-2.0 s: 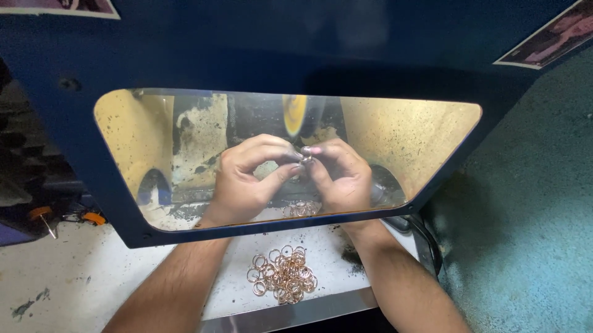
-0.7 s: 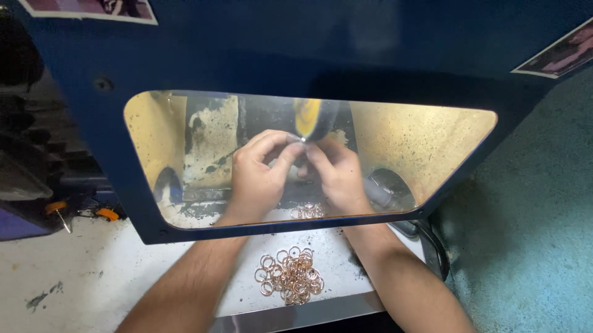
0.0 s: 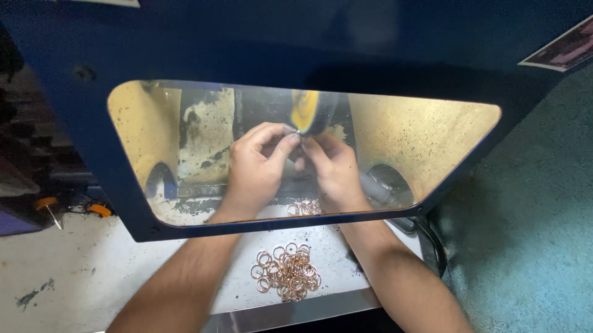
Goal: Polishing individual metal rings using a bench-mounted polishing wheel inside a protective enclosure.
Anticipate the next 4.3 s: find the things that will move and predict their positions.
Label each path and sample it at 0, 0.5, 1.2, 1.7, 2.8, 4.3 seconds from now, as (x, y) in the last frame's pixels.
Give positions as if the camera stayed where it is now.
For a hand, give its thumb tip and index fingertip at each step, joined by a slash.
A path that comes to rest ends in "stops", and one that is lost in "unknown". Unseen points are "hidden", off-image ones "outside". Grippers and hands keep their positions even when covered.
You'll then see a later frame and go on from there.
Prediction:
small shiny metal ring: (299, 133) (301, 135) (319, 164) (301, 135) (317, 158) (300, 134)
left hand: (294, 133)/(296, 133) (297, 137)/(299, 135) (315, 165)/(313, 165) (293, 136)/(295, 135) (314, 162)/(312, 157) (299, 140)/(301, 139)
right hand: (300, 137)/(295, 144) (303, 140)/(300, 146) (317, 165)/(317, 161) (302, 136)/(298, 138) (315, 157)/(315, 153) (303, 140)/(300, 143)

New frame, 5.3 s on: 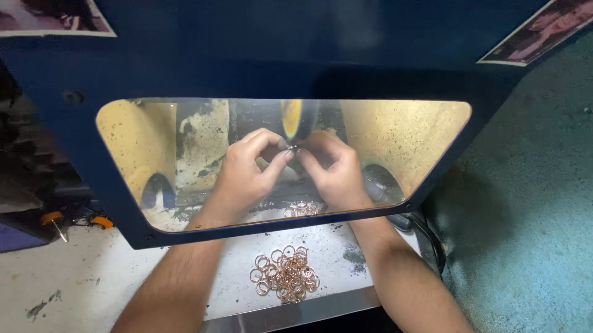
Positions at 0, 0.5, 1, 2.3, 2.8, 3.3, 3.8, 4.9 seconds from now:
left hand: (290, 152)/(289, 151) (293, 147)/(291, 145) (292, 145)/(294, 144) (293, 145)/(296, 146) (297, 145)/(298, 149) (303, 157)/(298, 161) (294, 159)/(288, 148) (295, 144)/(293, 151)

